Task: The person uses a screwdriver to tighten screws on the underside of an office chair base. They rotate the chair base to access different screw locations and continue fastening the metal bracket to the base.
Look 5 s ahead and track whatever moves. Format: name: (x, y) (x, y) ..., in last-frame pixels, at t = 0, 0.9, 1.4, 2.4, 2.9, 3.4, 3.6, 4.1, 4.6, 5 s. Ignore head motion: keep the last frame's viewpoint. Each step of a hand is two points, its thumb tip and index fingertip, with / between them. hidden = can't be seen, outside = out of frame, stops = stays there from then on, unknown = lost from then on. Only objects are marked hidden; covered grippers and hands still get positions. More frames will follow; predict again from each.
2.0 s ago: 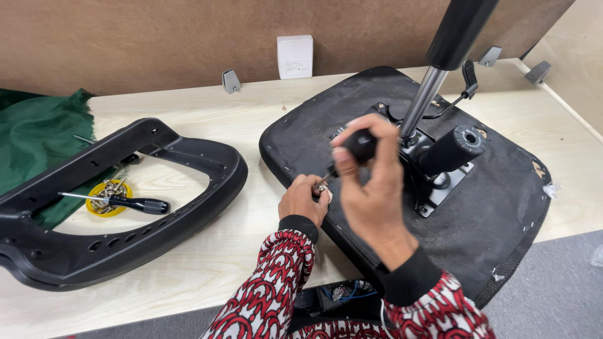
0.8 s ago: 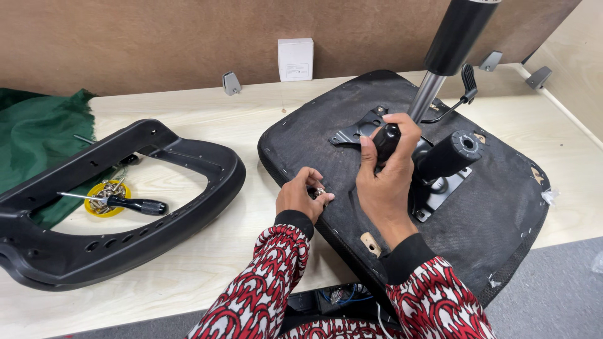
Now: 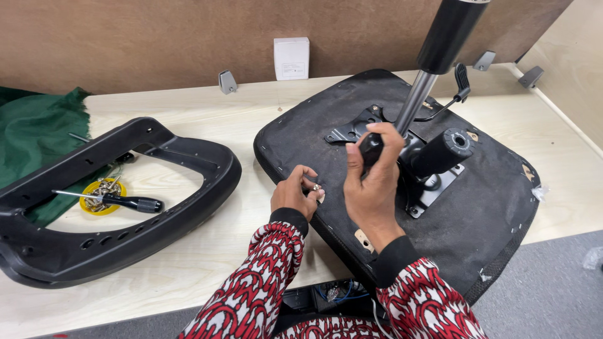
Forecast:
black-handled long screwdriver: (369, 151) (369, 151) (364, 147) (346, 163) (347, 165) (351, 160) (374, 161) (349, 178) stops
right hand: (349, 144)/(371, 128) (347, 146)/(369, 128) (344, 142)/(363, 124) (324, 157)/(339, 144) (327, 161)/(345, 145) (332, 155)/(349, 143) (367, 151)/(363, 149) (355, 161)/(340, 176) (362, 157)/(345, 173) (359, 158)/(344, 174)

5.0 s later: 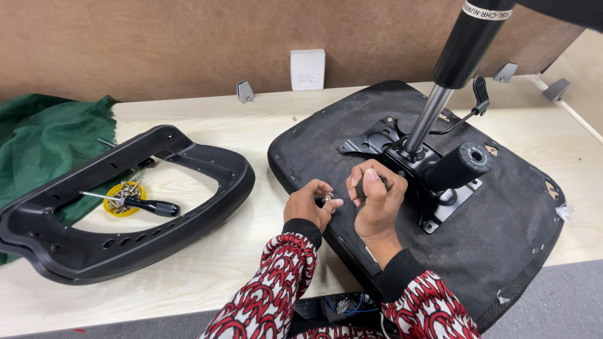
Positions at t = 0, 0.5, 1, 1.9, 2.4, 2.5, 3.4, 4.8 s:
black-handled long screwdriver: (362, 188) (367, 189) (364, 188) (358, 194) (361, 193) (364, 191) (369, 189) (360, 173)
left hand: (339, 202)/(327, 195) (340, 200)/(324, 198) (330, 202)/(335, 197) (335, 202)/(331, 200) (331, 193)/(336, 198) (330, 192)/(336, 198) (330, 201)/(325, 200) (337, 200)/(334, 200)
right hand: (370, 173)/(354, 188) (375, 170)/(357, 186) (357, 172)/(346, 187) (345, 182)/(338, 195) (351, 180)/(343, 195) (355, 179)/(345, 193) (357, 179)/(347, 195) (348, 158)/(341, 176)

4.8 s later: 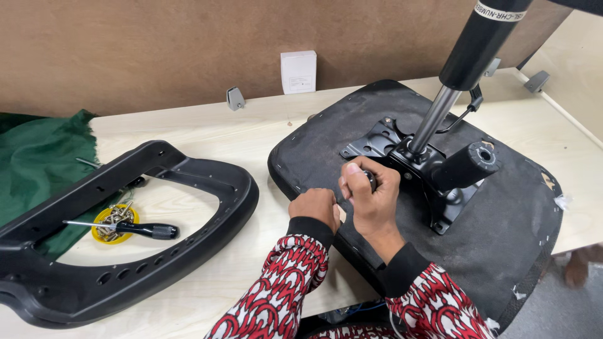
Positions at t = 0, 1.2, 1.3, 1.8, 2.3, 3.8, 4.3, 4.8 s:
black-handled long screwdriver: (365, 182) (359, 174) (358, 177) (357, 187) (360, 191) (371, 188) (384, 189) (382, 190)
small silver screw: hidden (336, 206) (334, 204) hidden hidden hidden (321, 199) (321, 206)
left hand: (335, 206)/(332, 206) (336, 212)/(334, 206) (337, 207)/(335, 202) (330, 202)/(324, 197) (326, 207)/(324, 204) (330, 205)/(327, 206) (324, 203)/(321, 200) (325, 209)/(323, 201)
right hand: (351, 167)/(344, 185) (349, 161)/(342, 182) (348, 165)/(341, 186) (344, 176)/(337, 195) (346, 181)/(340, 197) (376, 166)/(360, 186) (393, 166)/(374, 186) (389, 167)/(371, 187)

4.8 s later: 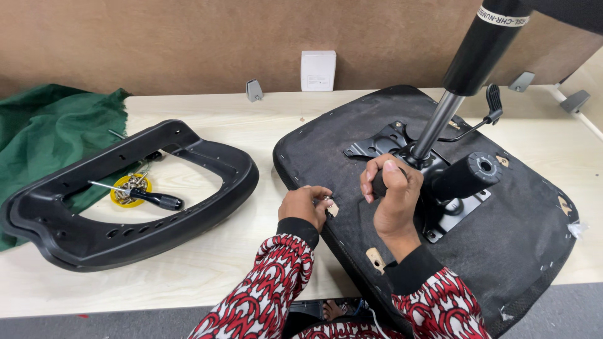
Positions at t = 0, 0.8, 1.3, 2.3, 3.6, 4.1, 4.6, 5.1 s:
black-handled long screwdriver: (379, 186) (378, 180) (364, 182) (241, 193) (245, 227) (244, 230) (212, 228) (221, 211)
small silver screw: (326, 199) (330, 201) (327, 202) (201, 199) (208, 217) (199, 214) (158, 199) (182, 174)
left hand: (330, 202)/(329, 195) (333, 202)/(331, 198) (334, 204)/(327, 201) (190, 194)/(190, 192) (202, 217)/(203, 217) (195, 216)/(195, 215) (159, 208)/(155, 199) (177, 182)/(172, 180)
right hand: (388, 163)/(370, 182) (396, 155)/(372, 174) (374, 157)/(356, 179) (213, 204)/(219, 188) (207, 224)/(215, 218) (203, 219)/(207, 215) (165, 200)/(172, 199) (182, 175)/(185, 169)

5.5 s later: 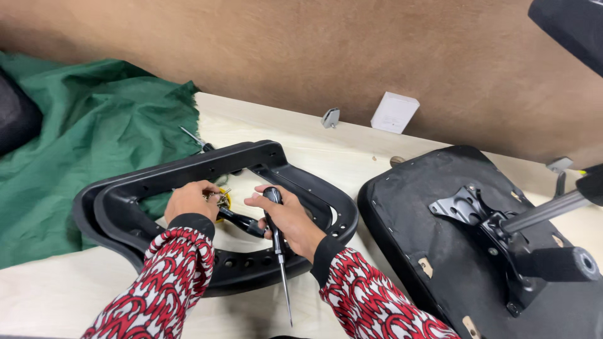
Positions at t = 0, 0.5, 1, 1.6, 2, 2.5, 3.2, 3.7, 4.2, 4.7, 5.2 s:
black-handled long screwdriver: (278, 245) (333, 260) (479, 281) (499, 303) (539, 282) outside outside outside outside outside outside
black office chair seat with metal bracket and gas lift: (488, 243) (488, 243) (468, 198) (498, 193) (484, 208) (485, 210) (497, 212) (518, 204) (528, 206) (513, 216) (519, 216)
left hand: (216, 198)/(216, 193) (241, 195)/(244, 191) (339, 195)/(335, 175) (362, 197)/(323, 161) (361, 198)/(323, 168) (365, 198)/(324, 172) (360, 193)/(323, 178) (395, 237)/(340, 224) (381, 207)/(349, 205) (422, 265)/(381, 261) (416, 235)/(380, 240)
right hand: (251, 201)/(254, 194) (308, 206)/(310, 209) (440, 279)/(467, 259) (457, 305)/(484, 270) (594, 246)/(599, 251) outside outside outside (562, 317)/(563, 336) outside (555, 294)/(561, 313)

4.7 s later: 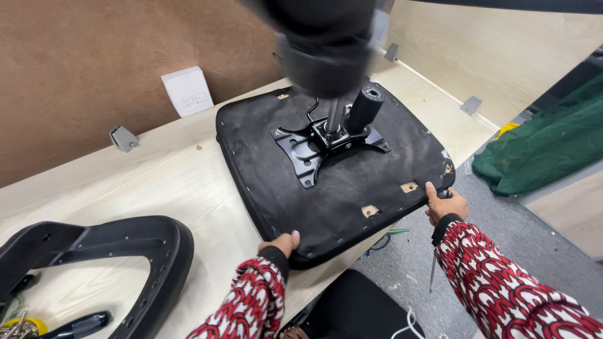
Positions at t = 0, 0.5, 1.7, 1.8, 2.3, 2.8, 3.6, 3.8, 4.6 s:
black-handled long screwdriver: (437, 235) (408, 247) (408, 272) (408, 276) (379, 291) (377, 294) (414, 270) (422, 260) (421, 235)
black office chair seat with metal bracket and gas lift: (330, 158) (325, 160) (321, 164) (325, 163) (318, 164) (317, 163) (317, 160) (313, 157) (312, 154)
left hand: (300, 232)/(272, 247) (281, 211)/(260, 231) (300, 231)/(279, 241) (297, 226)/(278, 237) (282, 213)/(242, 223) (267, 199)/(232, 212) (287, 215)/(272, 223) (279, 219)/(265, 237) (224, 196)/(194, 206)
right hand: (427, 184)/(431, 195) (389, 198)/(401, 208) (378, 224)/(388, 215) (382, 226)/(402, 213) (355, 236)/(372, 231) (357, 238)/(372, 230) (384, 224)/(391, 213) (394, 213)/(403, 204) (398, 221)/(419, 225)

